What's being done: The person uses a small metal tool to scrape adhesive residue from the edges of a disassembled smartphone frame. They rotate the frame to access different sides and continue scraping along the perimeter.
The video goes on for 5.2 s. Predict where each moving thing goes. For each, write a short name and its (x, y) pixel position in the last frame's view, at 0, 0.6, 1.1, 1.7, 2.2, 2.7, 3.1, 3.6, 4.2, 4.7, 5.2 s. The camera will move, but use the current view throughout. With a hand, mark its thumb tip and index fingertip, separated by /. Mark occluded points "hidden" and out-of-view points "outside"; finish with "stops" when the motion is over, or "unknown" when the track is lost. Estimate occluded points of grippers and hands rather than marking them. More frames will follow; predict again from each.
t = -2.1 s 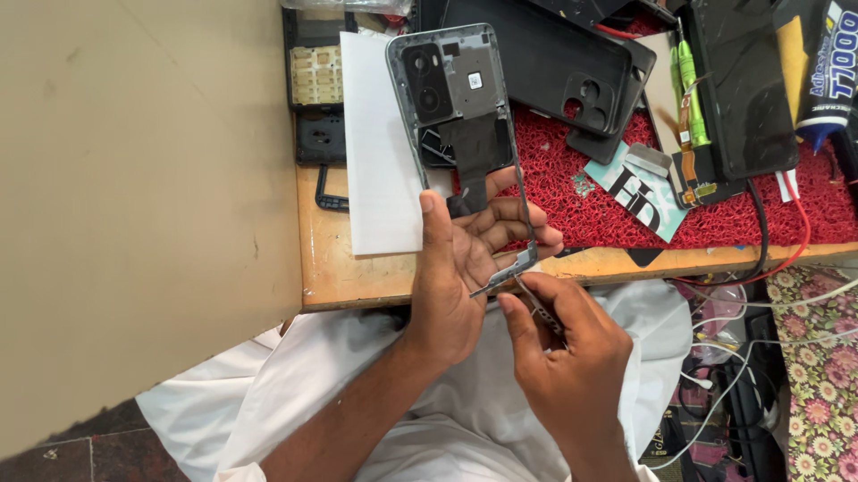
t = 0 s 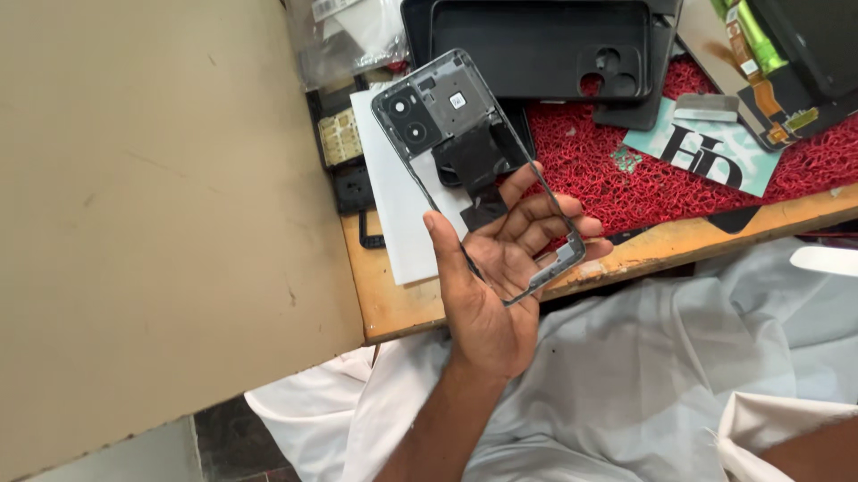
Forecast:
small metal scraping tool: hidden hidden hidden (592, 292) (627, 294) (604, 308) (614, 308) (606, 300) (610, 305) stops
left hand: (424, 224)/(539, 175) (422, 222)/(540, 176) (424, 220)/(548, 174) (433, 224)/(552, 178) (438, 225)/(553, 172) stops

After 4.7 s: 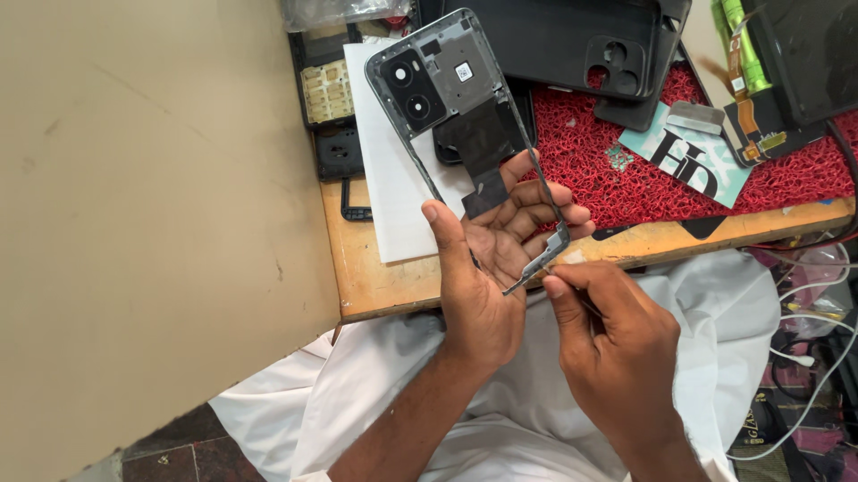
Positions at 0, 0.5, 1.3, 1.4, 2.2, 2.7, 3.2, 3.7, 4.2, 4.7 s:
gray smartphone frame: (468, 147) (470, 145) (474, 144) (475, 144) (481, 147) (481, 147) (493, 156) stops
small metal scraping tool: (575, 295) (575, 298) (561, 286) (545, 292) (564, 286) (541, 302) (565, 297) (572, 307) (581, 293) (554, 305)
left hand: (419, 204)/(533, 156) (421, 206)/(536, 159) (423, 203)/(538, 165) (423, 201)/(537, 161) (428, 195)/(540, 156) (430, 199)/(538, 154) (443, 195)/(558, 164) (447, 199)/(558, 164) (441, 201)/(536, 154) (447, 216)/(502, 145)
right hand: (548, 281)/(556, 274) (545, 284)/(563, 277) (541, 282)/(555, 276) (535, 286)/(547, 283) (553, 291)/(561, 276) (542, 306)/(544, 286) (563, 303)/(563, 277) (558, 310)/(563, 289) (564, 295)/(576, 278) (561, 313)/(556, 288)

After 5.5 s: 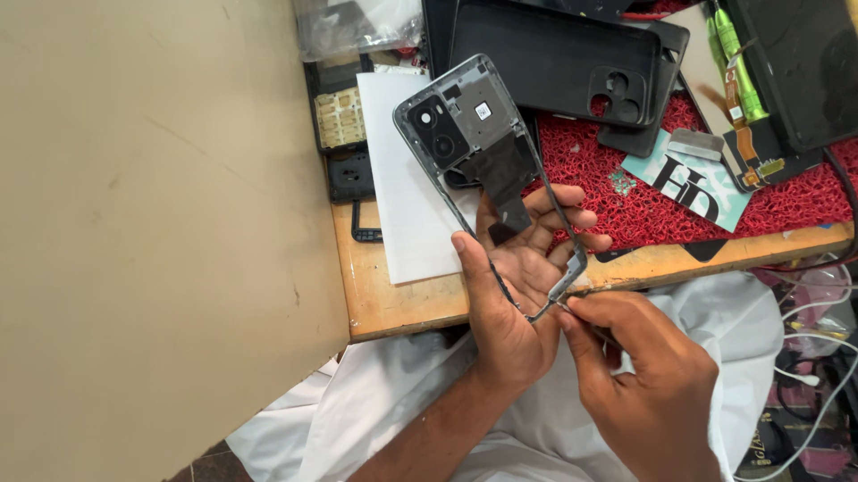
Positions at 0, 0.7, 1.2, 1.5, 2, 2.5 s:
small metal scraping tool: (582, 320) (582, 340) (559, 323) (580, 338) (584, 330) (560, 323)
left hand: (448, 233)/(549, 201) (448, 228)/(554, 193) (450, 233)/(520, 178) (448, 233)/(527, 182) (449, 236)/(522, 178) (449, 240)/(512, 174)
right hand: (566, 321)/(580, 310) (554, 330)/(568, 310) (563, 323)/(564, 304) (553, 325)/(564, 305) (560, 321)/(567, 307) (556, 327)/(560, 310)

